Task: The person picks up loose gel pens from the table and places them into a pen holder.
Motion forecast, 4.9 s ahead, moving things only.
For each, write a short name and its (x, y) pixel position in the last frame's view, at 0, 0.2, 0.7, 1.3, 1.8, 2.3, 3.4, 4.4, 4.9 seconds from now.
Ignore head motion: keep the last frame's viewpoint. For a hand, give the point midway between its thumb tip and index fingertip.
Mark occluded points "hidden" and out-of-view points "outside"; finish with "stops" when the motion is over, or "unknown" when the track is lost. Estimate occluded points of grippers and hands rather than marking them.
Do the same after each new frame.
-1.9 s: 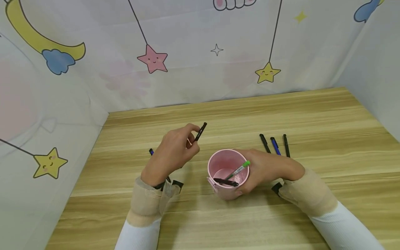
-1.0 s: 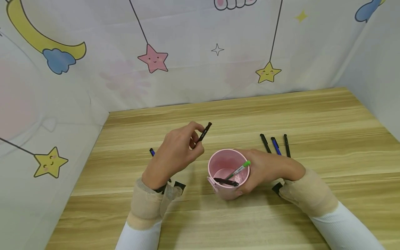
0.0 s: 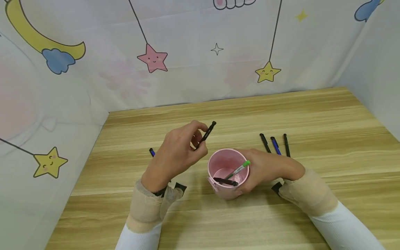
black gel pen: (204, 138) (205, 138) (205, 137) (206, 136) (210, 136) (217, 138) (223, 147) (225, 151) (231, 167)
left hand: (201, 137) (202, 137) (202, 136) (202, 136) (207, 136) (213, 137) (220, 148) (222, 151) (223, 151)

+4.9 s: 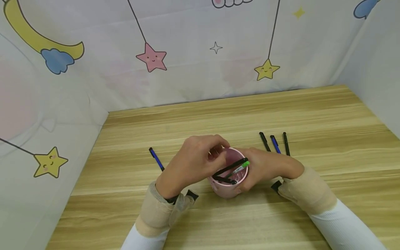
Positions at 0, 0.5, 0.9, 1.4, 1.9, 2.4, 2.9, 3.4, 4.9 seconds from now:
left hand: (222, 151) (219, 145) (216, 142) (213, 142) (210, 142) (206, 140) (203, 140) (201, 140) (189, 144)

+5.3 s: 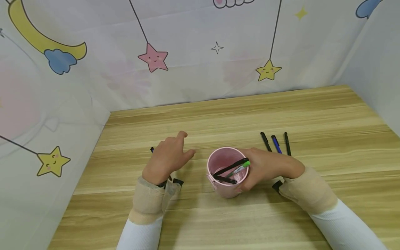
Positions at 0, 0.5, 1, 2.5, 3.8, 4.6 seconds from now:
blue and black gel pen: (152, 150) (152, 150) (152, 150) (164, 166) (164, 156) (166, 152)
left hand: (187, 144) (177, 142) (173, 143) (159, 154) (163, 150) (165, 146)

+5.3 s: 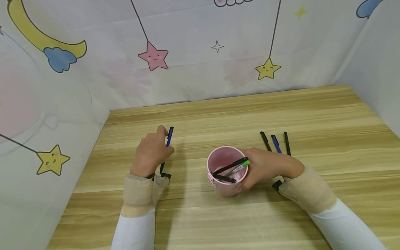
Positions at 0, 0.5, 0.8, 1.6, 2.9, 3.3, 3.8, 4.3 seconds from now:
blue and black gel pen: (167, 149) (169, 145) (169, 144) (172, 142) (177, 141) (179, 141) (182, 141) (184, 142)
left hand: (165, 142) (166, 138) (167, 137) (168, 135) (175, 136) (177, 137) (179, 137) (181, 137)

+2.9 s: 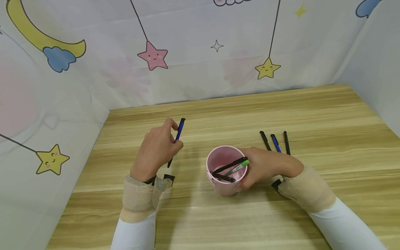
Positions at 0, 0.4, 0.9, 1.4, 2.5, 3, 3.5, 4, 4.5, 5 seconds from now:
blue and black gel pen: (176, 141) (179, 141) (181, 141) (183, 141) (185, 139) (187, 133) (191, 130) (194, 130) (198, 131) (199, 131)
left hand: (174, 136) (176, 137) (179, 136) (180, 136) (182, 135) (185, 127) (189, 125) (192, 126) (195, 129) (196, 129)

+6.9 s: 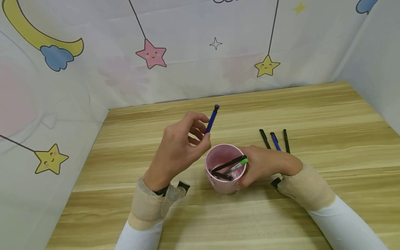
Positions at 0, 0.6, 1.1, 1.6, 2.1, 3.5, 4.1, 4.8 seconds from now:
blue and black gel pen: (208, 131) (213, 134) (217, 137) (220, 141) (222, 144) (229, 159) stops
left hand: (204, 129) (209, 132) (214, 134) (216, 139) (218, 142) (225, 156) (226, 163) (225, 165)

